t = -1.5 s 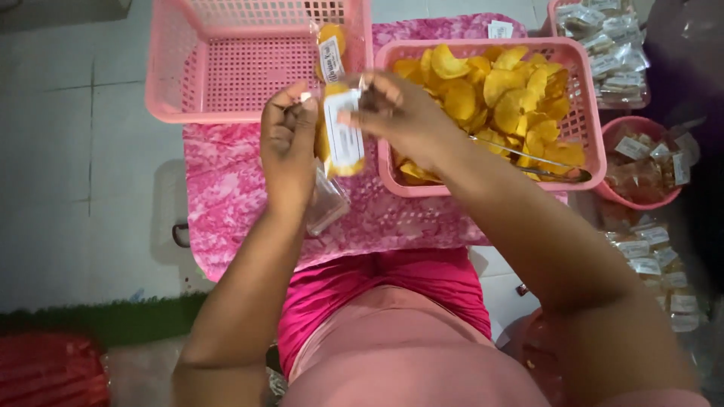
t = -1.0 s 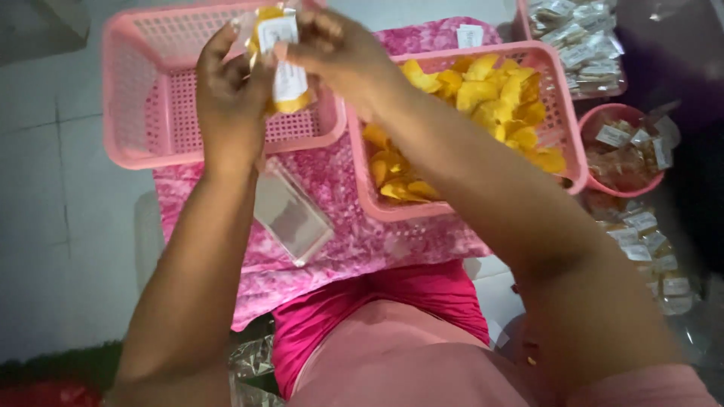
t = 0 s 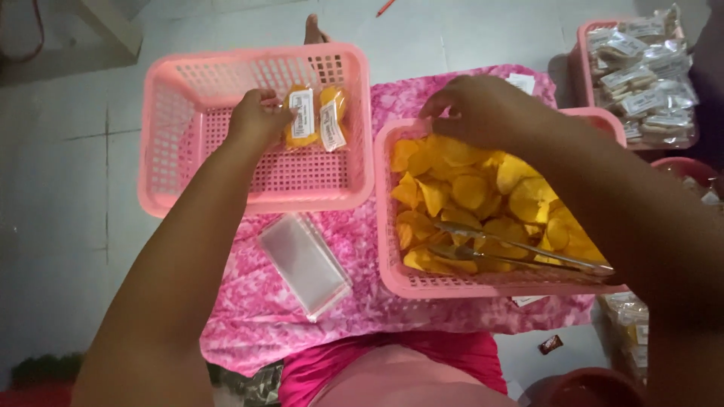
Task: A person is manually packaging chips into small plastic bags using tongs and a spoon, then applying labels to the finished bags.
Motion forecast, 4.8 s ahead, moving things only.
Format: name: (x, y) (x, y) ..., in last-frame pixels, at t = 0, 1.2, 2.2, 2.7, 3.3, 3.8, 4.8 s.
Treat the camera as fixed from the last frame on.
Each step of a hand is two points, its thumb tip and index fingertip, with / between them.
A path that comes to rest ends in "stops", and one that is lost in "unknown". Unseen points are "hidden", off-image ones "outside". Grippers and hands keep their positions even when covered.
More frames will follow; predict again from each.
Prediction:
clear plastic bag: (304, 265) (304, 265) (304, 265) (304, 265) (302, 273) (350, 308) (373, 306)
left hand: (292, 113)/(273, 96) (274, 279)/(274, 262) (292, 268)/(293, 254) (291, 265)/(288, 248) (300, 283)/(295, 285) (341, 328)/(329, 296) (352, 308)/(352, 298)
right hand: (436, 127)/(427, 118) (499, 110)/(479, 79) (505, 60)/(467, 38) (468, 43)/(444, 23) (382, 395)/(373, 334) (390, 358)/(390, 330) (421, 324)/(418, 313)

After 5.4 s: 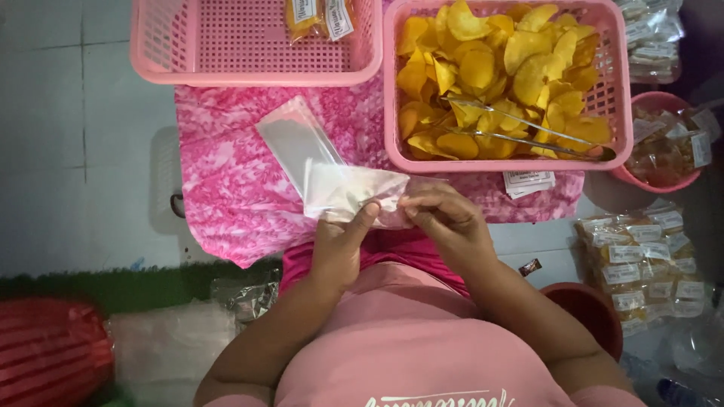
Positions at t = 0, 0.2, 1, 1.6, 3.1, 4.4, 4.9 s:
clear plastic bag: (364, 194) (369, 202) (357, 201) (369, 206) (383, 199) (385, 209) (387, 210)
left hand: (370, 216)/(369, 210) (384, 212)/(385, 203) (369, 204)/(363, 201) (378, 205)/(370, 200) (352, 201)/(359, 189) (367, 199)/(359, 211) (371, 202)/(368, 210)
right hand: (409, 211)/(404, 199) (409, 215)/(411, 187) (412, 214)/(412, 198) (414, 231)/(403, 226) (428, 220)/(420, 205) (404, 227)/(397, 212) (411, 228)/(397, 216)

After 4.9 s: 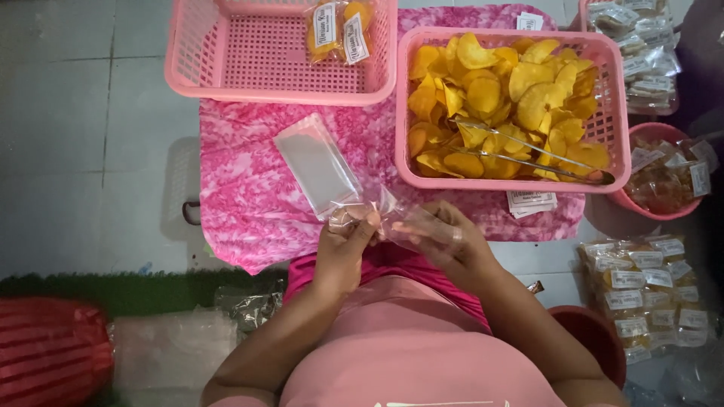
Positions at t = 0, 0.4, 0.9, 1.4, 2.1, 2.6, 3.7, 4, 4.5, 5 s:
clear plastic bag: (394, 223) (395, 222) (395, 219) (393, 232) (384, 222) (399, 223) (370, 210) (371, 207) (363, 205) (359, 205)
metal tongs: (529, 155) (529, 155) (529, 155) (529, 155) (529, 155) (529, 155) (534, 161) (525, 157) (509, 159) (516, 159)
left hand: (379, 215)/(376, 223) (379, 207)/(369, 219) (372, 217)/(363, 187) (376, 232)/(363, 201) (350, 216)/(352, 199) (380, 229)/(368, 207) (355, 208)/(348, 199) (355, 206)/(349, 197) (344, 206)/(337, 193) (342, 205)/(335, 194)
right hand: (416, 240)/(403, 228) (415, 246)/(403, 226) (413, 249)/(407, 223) (418, 244)/(407, 230) (422, 241)/(415, 229) (435, 233)/(420, 221) (597, 187)/(609, 171) (584, 186)/(599, 161) (550, 183)/(555, 156) (554, 181)/(545, 151)

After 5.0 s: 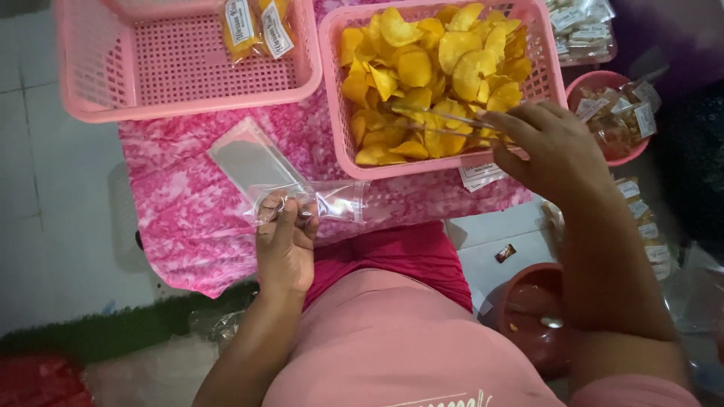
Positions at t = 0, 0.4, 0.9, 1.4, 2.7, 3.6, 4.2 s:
clear plastic bag: (308, 202) (311, 201) (304, 197) (302, 195) (317, 201) (326, 203) (331, 202)
metal tongs: (462, 125) (488, 122) (483, 108) (507, 118) (417, 201) (389, 209) (384, 209)
left hand: (288, 207)/(280, 195) (288, 206)/(281, 192) (283, 206)/(276, 191) (281, 204)/(271, 195) (303, 212)/(287, 178) (328, 200)/(341, 221) (296, 207)/(296, 184)
right hand: (500, 144)/(485, 114) (527, 154)/(528, 136) (522, 135)/(522, 114) (534, 162)/(543, 137) (457, 227)/(452, 212) (423, 235)/(419, 218) (416, 237)/(413, 222)

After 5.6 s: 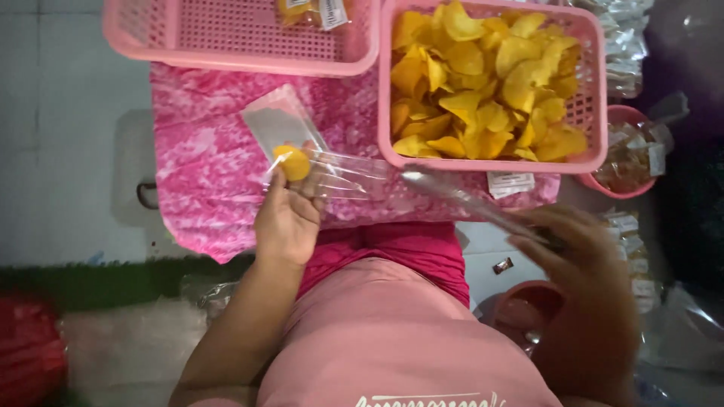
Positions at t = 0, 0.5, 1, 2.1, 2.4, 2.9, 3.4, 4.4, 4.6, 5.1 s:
clear plastic bag: (328, 173) (342, 177) (335, 167) (351, 176) (359, 177) (357, 179) (354, 187) stops
metal tongs: (475, 206) (524, 157) (543, 167) (456, 203) (440, 196) (425, 194) (423, 200) stops
left hand: (277, 171)/(295, 150) (290, 176)/(304, 149) (282, 173)/(298, 146) (304, 173)/(310, 158) (312, 173)/(318, 164) (320, 179)/(323, 156) (320, 177)/(336, 157) (324, 175)/(327, 164) (322, 178)/(325, 153) (329, 178)/(332, 156)
right hand: (513, 252)/(514, 227) (546, 194)/(562, 168) (570, 218)/(577, 196) (522, 215)/(519, 208) (506, 203)/(501, 203) (485, 202)/(478, 197) (478, 216)/(469, 198) (449, 229)/(453, 205) (458, 222)/(449, 205) (449, 225)/(447, 207)

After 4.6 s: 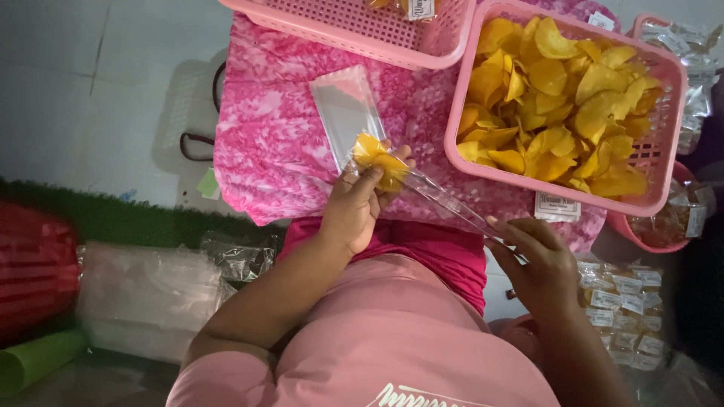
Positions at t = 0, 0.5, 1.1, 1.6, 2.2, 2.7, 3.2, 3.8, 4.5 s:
clear plastic bag: (407, 181) (412, 182) (408, 179) (407, 177) (414, 176) (424, 178) (423, 183) (426, 194) (412, 174)
metal tongs: (462, 211) (464, 212) (460, 206) (467, 209) (470, 205) (471, 202) (469, 205) (465, 206) (479, 207)
left hand: (377, 166)/(383, 142) (386, 167)/(392, 147) (364, 154)/(380, 132) (357, 157)/(381, 145) (361, 155)/(393, 145) (372, 162)/(392, 156) (374, 162)/(394, 160) (381, 164)/(405, 161) (373, 161)/(376, 132)
right hand: (497, 241)/(495, 221) (489, 241)/(493, 222) (500, 231)/(497, 218) (510, 225)/(519, 235) (511, 221)/(522, 234) (515, 220)/(512, 231) (508, 214)/(525, 225) (507, 209)/(516, 217) (516, 245)/(521, 221)

